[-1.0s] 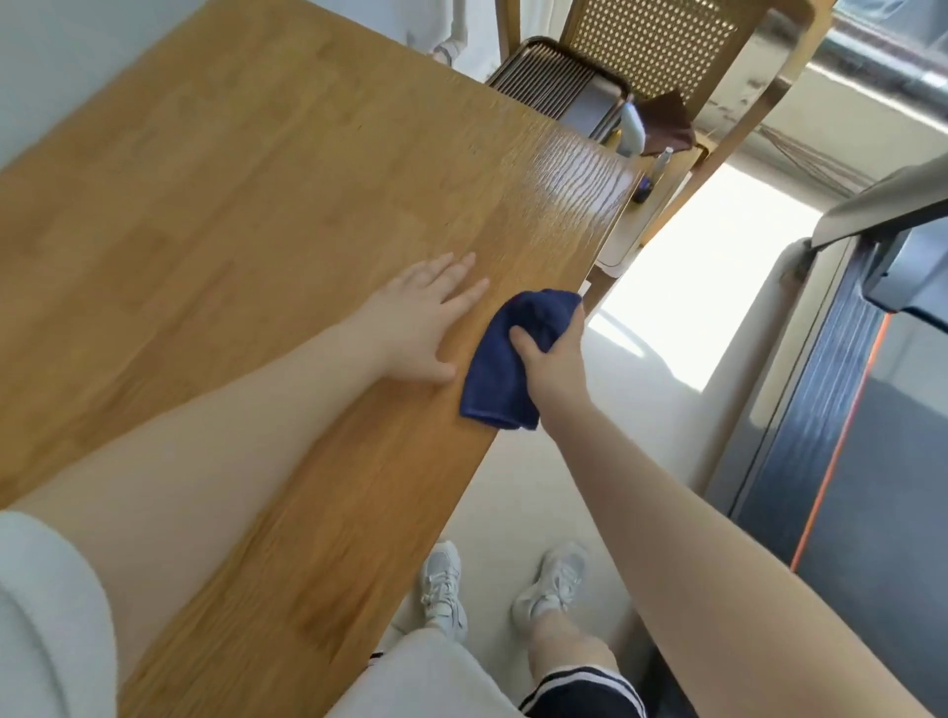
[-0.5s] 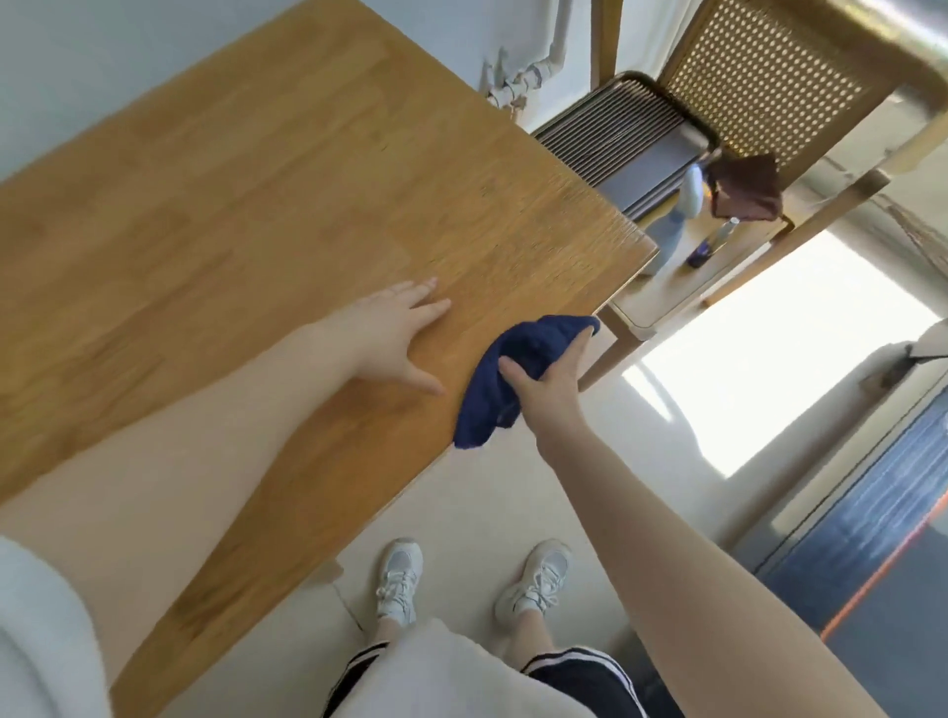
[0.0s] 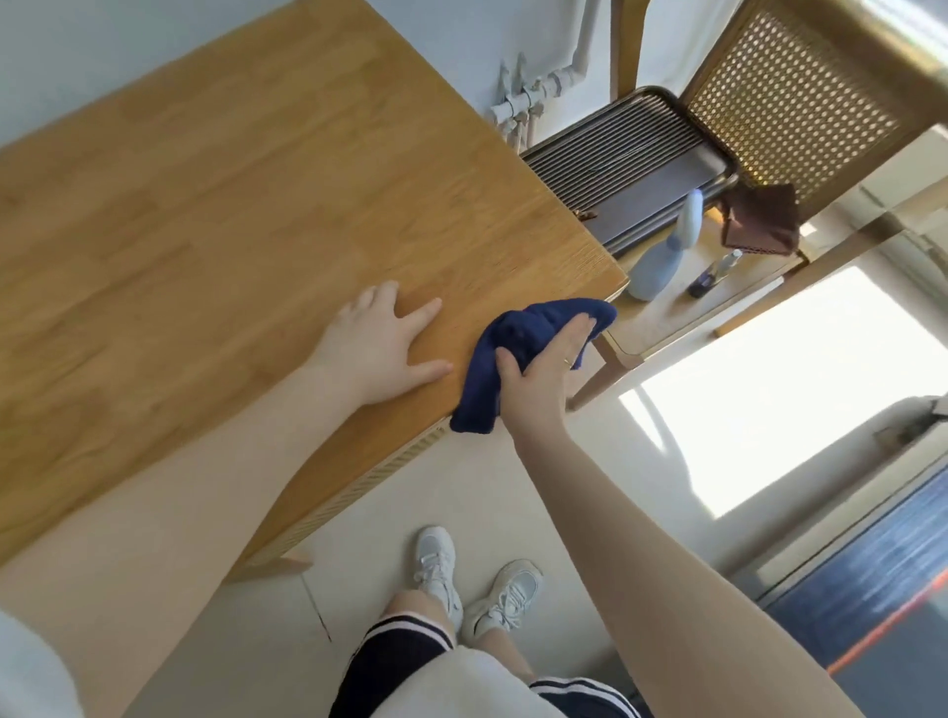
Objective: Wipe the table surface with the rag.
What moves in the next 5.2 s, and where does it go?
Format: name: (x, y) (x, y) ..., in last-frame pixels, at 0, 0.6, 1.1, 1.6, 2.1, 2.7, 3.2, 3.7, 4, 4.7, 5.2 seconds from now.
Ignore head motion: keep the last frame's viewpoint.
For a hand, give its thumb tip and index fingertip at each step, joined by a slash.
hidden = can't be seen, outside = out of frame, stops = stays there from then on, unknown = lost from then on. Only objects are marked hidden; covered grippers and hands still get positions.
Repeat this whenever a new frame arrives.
dark blue rag: (515, 348) (576, 274) (575, 261) (541, 228) (483, 163) (424, 106) (372, 49) (376, 57) (410, 89) (548, 232) (579, 281)
left hand: (455, 360)/(443, 288) (512, 253)/(472, 136) (513, 257)/(467, 139) (514, 252)/(434, 139) (462, 140)/(416, 80) (394, 115)/(343, 13) (395, 115)/(328, 31) (395, 114)/(328, 30) (395, 115)/(326, 27) (472, 184)/(431, 147) (514, 378)/(437, 313)
right hand: (508, 347)/(587, 312) (549, 251)/(549, 194) (542, 249)/(542, 189) (528, 222)/(518, 155) (474, 146)/(461, 101) (414, 101)/(400, 52) (363, 35)/(346, 1) (367, 46)/(354, 10) (391, 69)/(390, 23) (530, 222)/(519, 168) (576, 312)/(548, 306)

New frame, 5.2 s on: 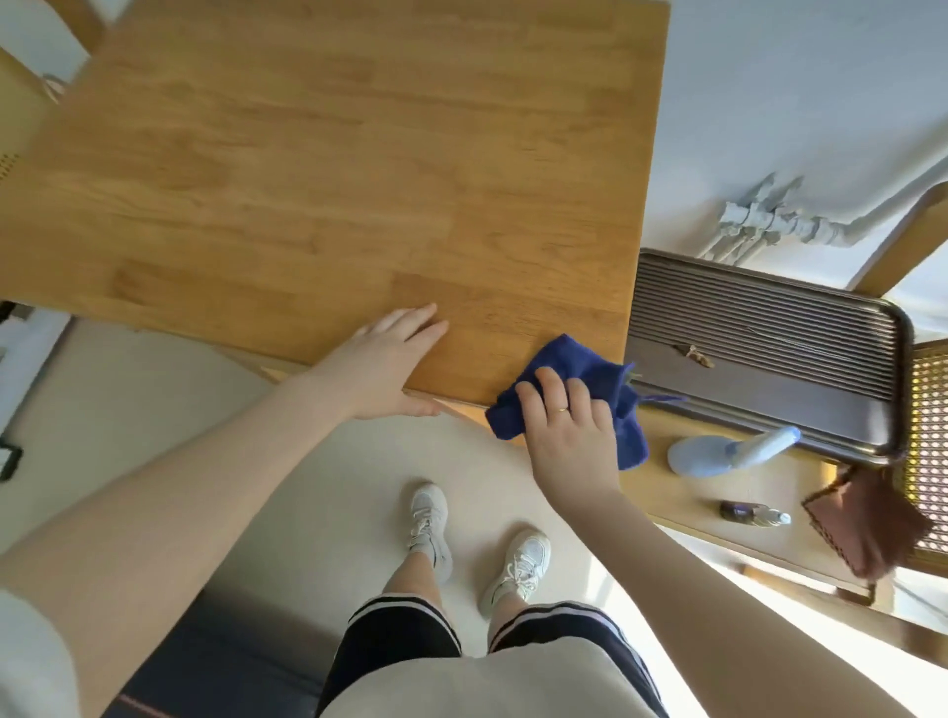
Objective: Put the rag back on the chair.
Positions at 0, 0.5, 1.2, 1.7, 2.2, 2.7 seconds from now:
dark blue rag: (572, 392) (84, 302) outside outside outside outside
left hand: (446, 405)/(448, 311) (63, 292)/(41, 293) outside outside outside outside
right hand: (543, 411)/(532, 385) outside/(35, 250) outside outside outside outside

